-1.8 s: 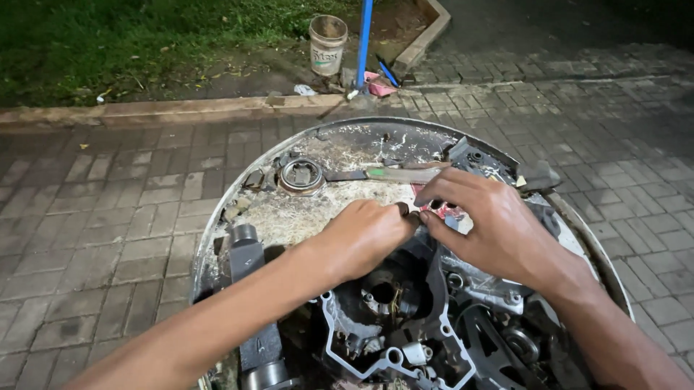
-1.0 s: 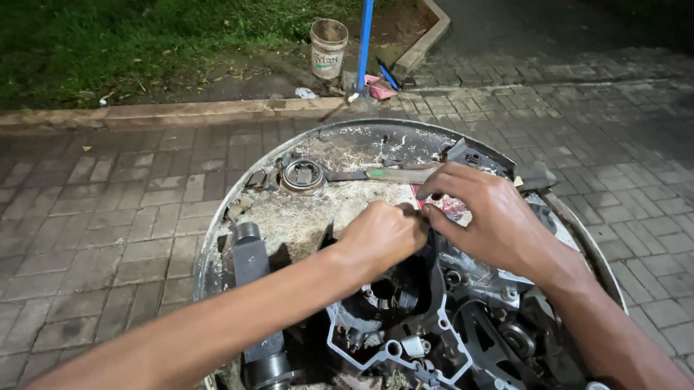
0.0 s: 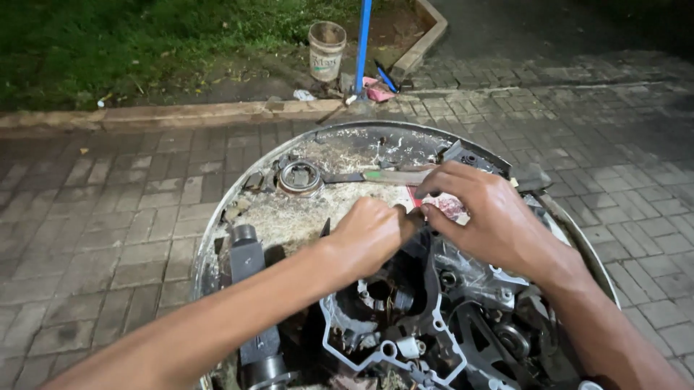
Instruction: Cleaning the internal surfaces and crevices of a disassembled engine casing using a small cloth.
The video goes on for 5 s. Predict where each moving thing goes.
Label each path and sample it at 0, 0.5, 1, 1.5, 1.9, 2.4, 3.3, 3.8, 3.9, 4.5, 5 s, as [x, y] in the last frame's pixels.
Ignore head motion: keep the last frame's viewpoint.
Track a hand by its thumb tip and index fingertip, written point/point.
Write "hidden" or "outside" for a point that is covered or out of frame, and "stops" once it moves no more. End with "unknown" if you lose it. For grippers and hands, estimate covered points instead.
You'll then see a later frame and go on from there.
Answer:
left hand: [379, 222]/[391, 229] [379, 239]/[386, 238] [373, 226]/[379, 243] [375, 228]/[380, 239] [376, 226]/[379, 242] [368, 231]/[370, 249] [367, 224]/[379, 240] [384, 227]/[387, 239] [375, 229]/[384, 242] [384, 229]/[386, 237] [377, 228]/[380, 239]

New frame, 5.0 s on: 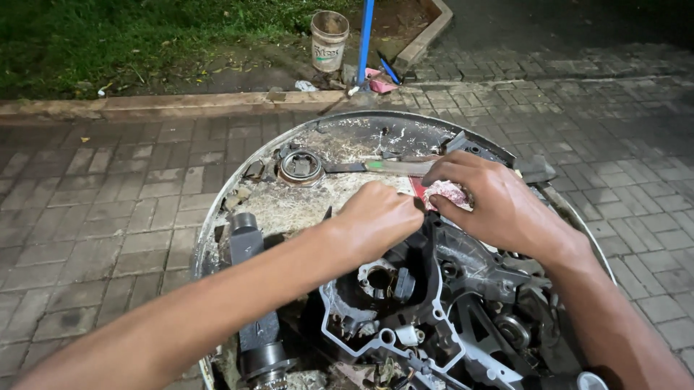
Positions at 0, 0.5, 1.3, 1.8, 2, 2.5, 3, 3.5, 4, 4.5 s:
left hand: [381, 218]/[385, 228] [377, 220]/[382, 235] [378, 218]/[386, 232] [373, 220]/[382, 235] [375, 221]/[391, 230] [380, 223]/[388, 232] [389, 223]/[390, 234] [375, 222]/[393, 229] [383, 218]/[410, 209] [379, 212]/[411, 208]

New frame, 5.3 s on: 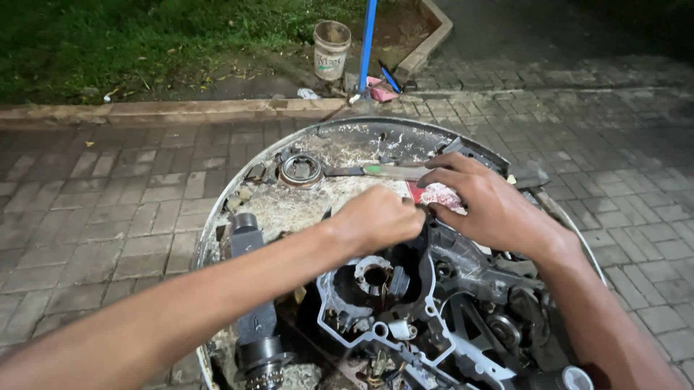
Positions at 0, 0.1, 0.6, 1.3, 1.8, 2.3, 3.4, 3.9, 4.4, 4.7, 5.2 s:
grey metal engine casing: [410, 294] [411, 295] [410, 294] [410, 295] [411, 293] [404, 288] [399, 286] stops
small dark grey cloth: [422, 211] [420, 214] [420, 211] [418, 211] [408, 197] [396, 179] [385, 217] [386, 221] [385, 219] [389, 216] [374, 224]
left hand: [402, 219]/[389, 242] [383, 213]/[385, 229] [380, 214]/[377, 230] [399, 213]/[391, 226] [394, 216]/[396, 210] [414, 199]/[414, 175] [356, 212]/[345, 227] [355, 220]/[336, 233] [365, 218]/[337, 233] [366, 219]/[335, 236] [358, 213]/[332, 220]
right hand: [435, 208]/[420, 184] [435, 207]/[421, 184] [435, 207]/[420, 182] [435, 212]/[426, 189] [437, 203]/[431, 184] [409, 198]/[407, 175] [392, 230]/[392, 213] [398, 233]/[384, 200] [398, 230]/[381, 195] [390, 230]/[381, 190] [381, 235]/[390, 223]

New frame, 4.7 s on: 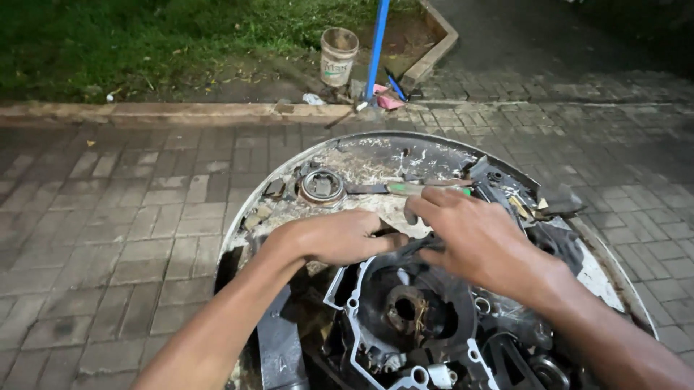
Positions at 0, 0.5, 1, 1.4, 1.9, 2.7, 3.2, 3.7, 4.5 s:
small dark grey cloth: [422, 245] [406, 254] [415, 244] [412, 250] [412, 248] [411, 250] [406, 252] stops
left hand: [402, 251]/[363, 264] [390, 241]/[363, 249] [401, 249]/[364, 264] [406, 248]/[367, 268] [397, 250]/[353, 267] [397, 251]/[361, 266] [382, 249]/[356, 265] [373, 254]/[364, 267] [378, 248]/[364, 261]
right hand: [424, 261]/[414, 216] [415, 267]/[423, 253] [424, 259]/[415, 223] [420, 266]/[411, 227] [419, 266]/[405, 225] [416, 267]/[415, 231] [421, 264]/[408, 236] [423, 256]/[410, 247] [418, 266]/[403, 242]

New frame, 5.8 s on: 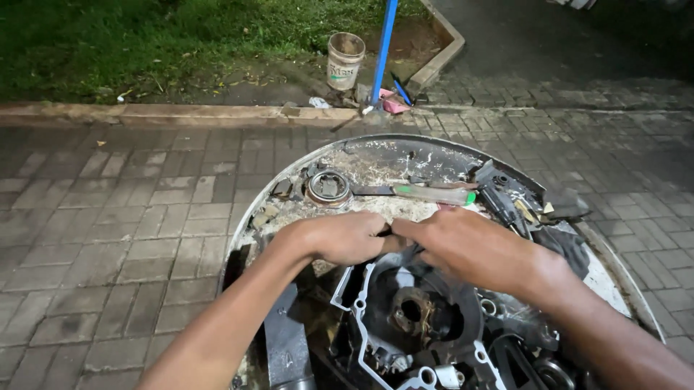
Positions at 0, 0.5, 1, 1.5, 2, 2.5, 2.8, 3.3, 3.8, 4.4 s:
left hand: [400, 254]/[369, 267] [397, 251]/[367, 264] [400, 247]/[363, 260] [401, 250]/[367, 262] [398, 248]/[364, 261] [392, 245]/[377, 261] [394, 243]/[382, 259] [399, 243]/[383, 260] [400, 239]/[394, 259] [397, 243]/[379, 259]
right hand: [431, 264]/[405, 238] [424, 266]/[400, 236] [424, 265]/[399, 235] [426, 264]/[401, 237] [423, 264]/[405, 232] [421, 267]/[400, 222] [421, 263]/[400, 214] [417, 268]/[396, 218] [417, 263]/[396, 217] [420, 263]/[402, 218]

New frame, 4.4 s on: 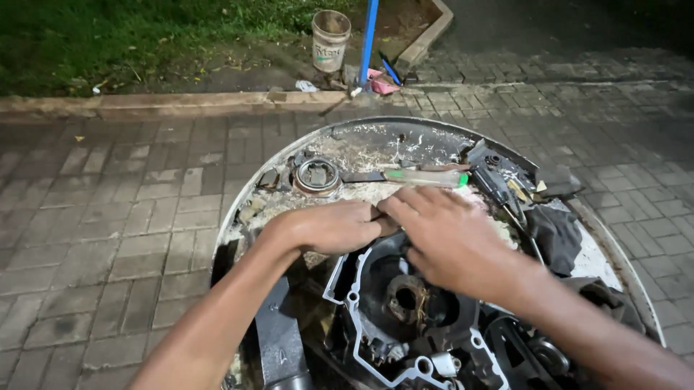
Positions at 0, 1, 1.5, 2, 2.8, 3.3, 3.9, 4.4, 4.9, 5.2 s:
left hand: [389, 237]/[371, 254] [388, 241]/[359, 262] [392, 236]/[362, 256] [389, 238]/[359, 254] [390, 235]/[362, 258] [394, 233]/[362, 260] [389, 239]/[366, 257] [393, 229]/[356, 249] [399, 240]/[369, 255] [399, 238]/[373, 253]
right hand: [413, 255]/[393, 211] [412, 253]/[400, 205] [412, 261]/[396, 214] [414, 259]/[396, 217] [415, 255]/[397, 208] [415, 253]/[394, 203] [416, 252]/[396, 202] [406, 255]/[375, 200] [411, 261]/[388, 216] [412, 259]/[384, 212]

